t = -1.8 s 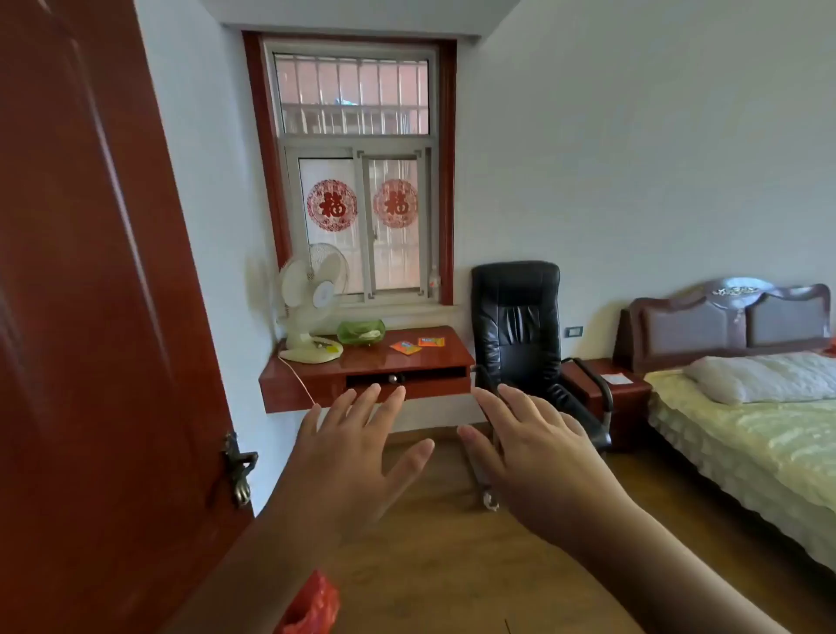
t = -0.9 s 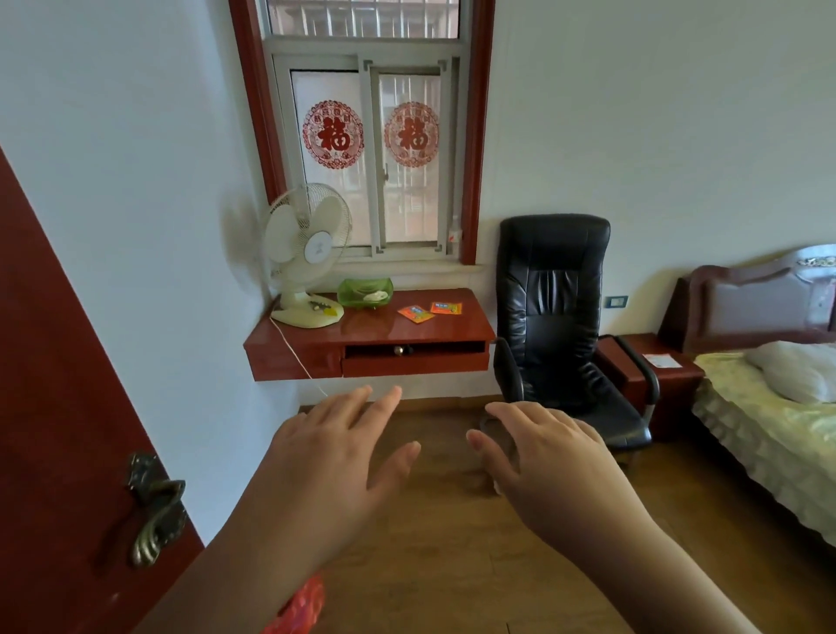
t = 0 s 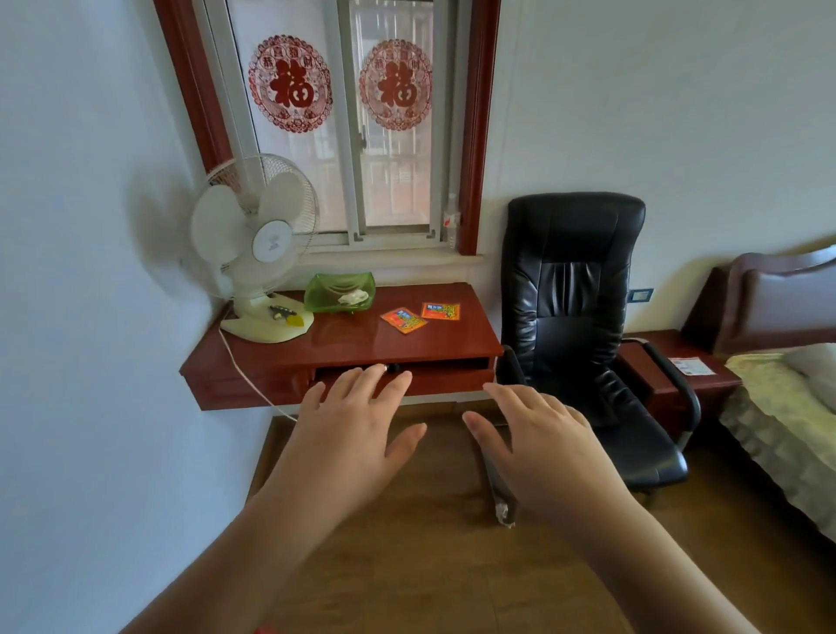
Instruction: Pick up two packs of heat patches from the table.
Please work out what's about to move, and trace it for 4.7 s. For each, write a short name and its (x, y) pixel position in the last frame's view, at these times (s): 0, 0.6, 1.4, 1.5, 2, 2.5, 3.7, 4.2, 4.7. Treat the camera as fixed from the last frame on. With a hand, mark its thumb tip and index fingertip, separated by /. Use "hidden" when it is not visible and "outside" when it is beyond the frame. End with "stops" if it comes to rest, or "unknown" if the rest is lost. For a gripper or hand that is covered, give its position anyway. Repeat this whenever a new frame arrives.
orange heat patch pack: (404, 320) (404, 320) (404, 320) (404, 320) (404, 320) (408, 320) (407, 321) (411, 310) (412, 296)
orange heat patch pack: (440, 311) (440, 311) (440, 311) (440, 311) (440, 311) (440, 309) (456, 324) (456, 325) (456, 305)
left hand: (421, 422)/(407, 367) (444, 328)/(434, 291) (399, 279)/(395, 261) (402, 283)/(398, 267) (406, 289)/(406, 284) (401, 317)/(412, 306) (410, 321)/(404, 311) (415, 304)/(408, 306) (410, 289)/(409, 287)
right hand: (464, 412)/(480, 376) (471, 326)/(480, 309) (416, 282)/(428, 275) (418, 283)/(430, 277) (438, 289)/(443, 286) (431, 307)/(437, 306) (449, 311)/(485, 316) (450, 313)/(472, 323) (458, 293)/(458, 295)

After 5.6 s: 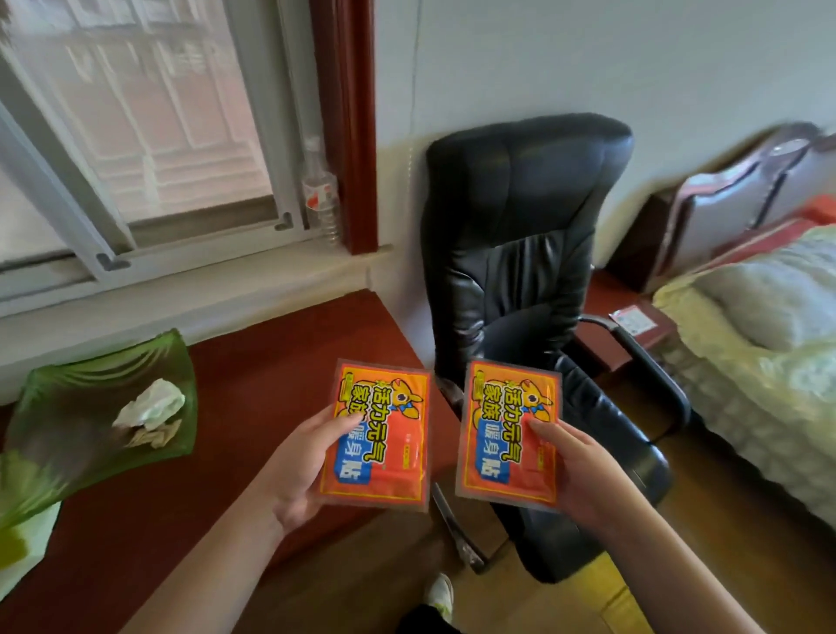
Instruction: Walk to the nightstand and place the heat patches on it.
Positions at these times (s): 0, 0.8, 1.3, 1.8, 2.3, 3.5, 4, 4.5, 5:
orange heat patch pack: (378, 435) (787, 564) outside outside outside outside (765, 277) (712, 281) (671, 306)
orange heat patch pack: (511, 434) outside outside outside outside outside (825, 268) (739, 263) (680, 289)
left hand: (363, 415)/(377, 407) (776, 532)/(787, 534) outside outside outside outside (757, 269)/(757, 268) (705, 275)/(702, 275) (668, 306)/(661, 301)
right hand: (522, 423)/(511, 422) outside outside outside outside outside (826, 262)/(815, 266) (735, 259)/(730, 263) (679, 292)/(674, 291)

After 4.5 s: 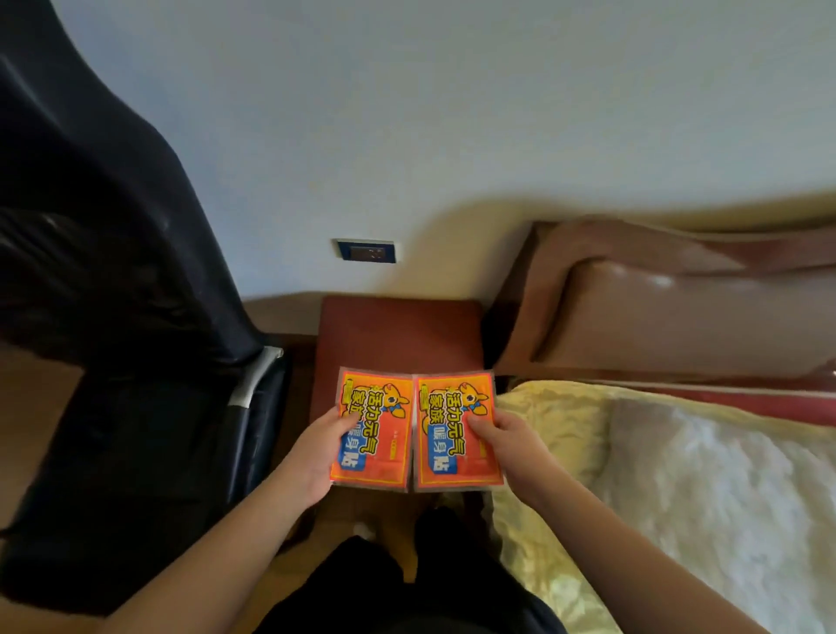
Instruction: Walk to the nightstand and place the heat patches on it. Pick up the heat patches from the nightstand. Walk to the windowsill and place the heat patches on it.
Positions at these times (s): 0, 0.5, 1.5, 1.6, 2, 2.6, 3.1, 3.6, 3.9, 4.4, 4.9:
orange heat patch pack: (374, 429) (345, 418) (355, 430) (355, 430) (353, 428) (353, 400) (381, 363) (402, 422) (482, 527) outside hidden
orange heat patch pack: (458, 430) (425, 400) (413, 408) (412, 409) (417, 406) (446, 365) (516, 369) (536, 534) outside outside hidden
left hand: (361, 413)/(373, 408) (336, 416)/(341, 401) (343, 421)/(348, 416) (344, 421)/(349, 417) (342, 419)/(346, 413) (342, 390)/(350, 381) (363, 348)/(380, 343) (393, 395)/(414, 398) (488, 503)/(508, 503) outside unknown
right hand: (465, 417)/(457, 418) (424, 401)/(425, 395) (415, 404)/(421, 384) (414, 405)/(420, 384) (423, 403)/(426, 383) (444, 361)/(440, 361) (520, 366)/(507, 355) (543, 535)/(534, 502) outside outside unknown

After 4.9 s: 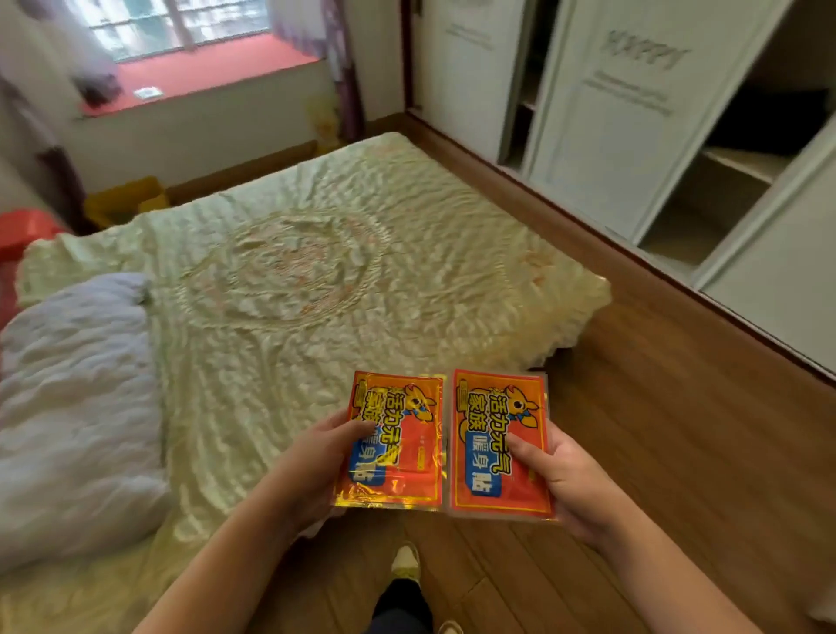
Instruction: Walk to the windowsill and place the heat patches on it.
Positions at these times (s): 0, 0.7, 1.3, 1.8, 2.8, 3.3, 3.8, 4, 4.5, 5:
orange heat patch pack: (392, 441) (589, 319) (753, 267) (737, 204) (776, 125) (707, 109) (637, 72) (620, 66) (589, 37) (530, 29)
orange heat patch pack: (502, 444) (683, 360) outside (820, 221) outside (764, 99) (685, 61) (660, 56) (618, 29) (552, 26)
left hand: (373, 430)/(387, 422) (576, 304)/(589, 303) (745, 253)/(753, 255) (732, 192)/(738, 193) (770, 117)/(771, 117) (699, 106)/(701, 100) (629, 69)/(630, 67) (612, 64)/(616, 59) (583, 35)/(584, 31) (525, 29)/(526, 25)
right hand: (504, 443)/(493, 420) (693, 355)/(680, 350) outside (831, 212)/(816, 218) outside (768, 92)/(754, 98) (688, 54)/(676, 60) (663, 49)/(652, 55) (622, 21)/(610, 30) (554, 22)/(548, 25)

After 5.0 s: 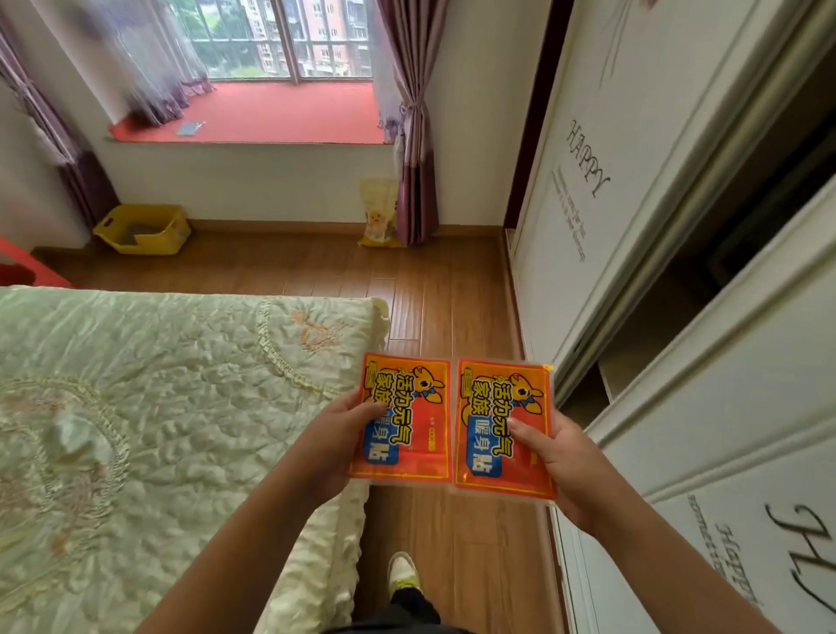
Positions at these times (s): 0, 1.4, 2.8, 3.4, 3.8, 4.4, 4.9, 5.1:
orange heat patch pack: (404, 418) (408, 165) (309, 91) (220, 77) (190, 78) (142, 66) (99, 67) (102, 67)
orange heat patch pack: (504, 427) (458, 159) (339, 74) (245, 56) (215, 62) (166, 53) (123, 53) (125, 54)
left hand: (385, 411)/(399, 397) (399, 169)/(403, 167) (300, 94)/(303, 97) (214, 83)/(217, 82) (183, 81)/(187, 83) (135, 69)/(139, 71) (93, 70)/(98, 72) (97, 70)/(102, 72)
right hand: (508, 423)/(502, 409) (459, 157)/(457, 167) (339, 77)/(336, 82) (243, 58)/(241, 67) (214, 65)/(213, 69) (166, 56)/(166, 61) (123, 57)/(123, 61) (124, 58)/(125, 61)

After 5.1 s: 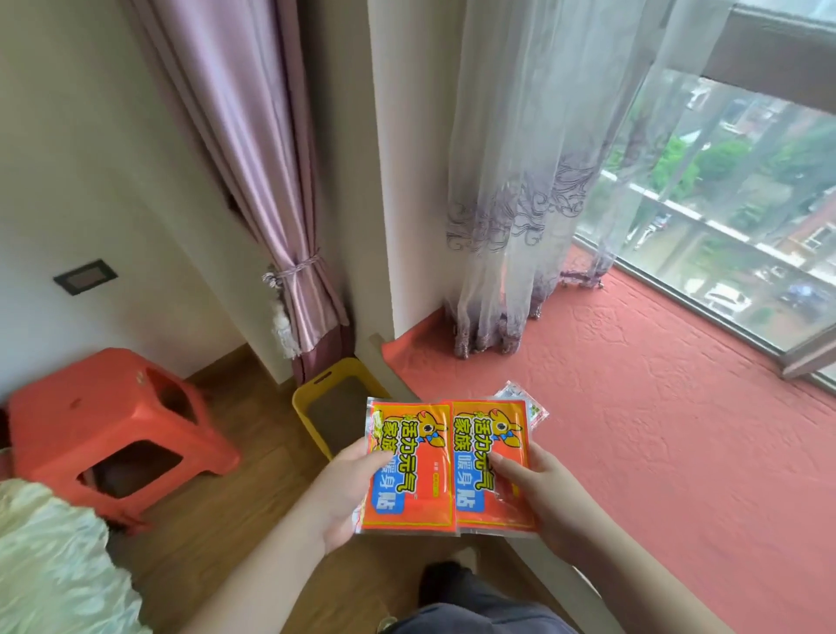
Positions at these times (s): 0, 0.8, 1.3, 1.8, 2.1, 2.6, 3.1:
orange heat patch pack: (408, 467) (481, 359) (517, 368) (529, 394) (521, 405) (510, 413) (511, 413)
orange heat patch pack: (494, 465) (542, 379) (542, 377) (537, 399) (524, 407) (512, 414) (512, 414)
left hand: (393, 450)/(405, 446) (477, 347)/(485, 353) (515, 356)/(521, 365) (524, 388)/(524, 386) (510, 387)/(512, 389) (499, 396)/(498, 396) (502, 386)/(493, 383)
right hand: (485, 455)/(481, 443) (538, 377)/(538, 372) (561, 370)/(543, 365) (537, 399)/(545, 399) (537, 415)/(543, 414) (528, 426)/(533, 429) (540, 423)/(542, 426)

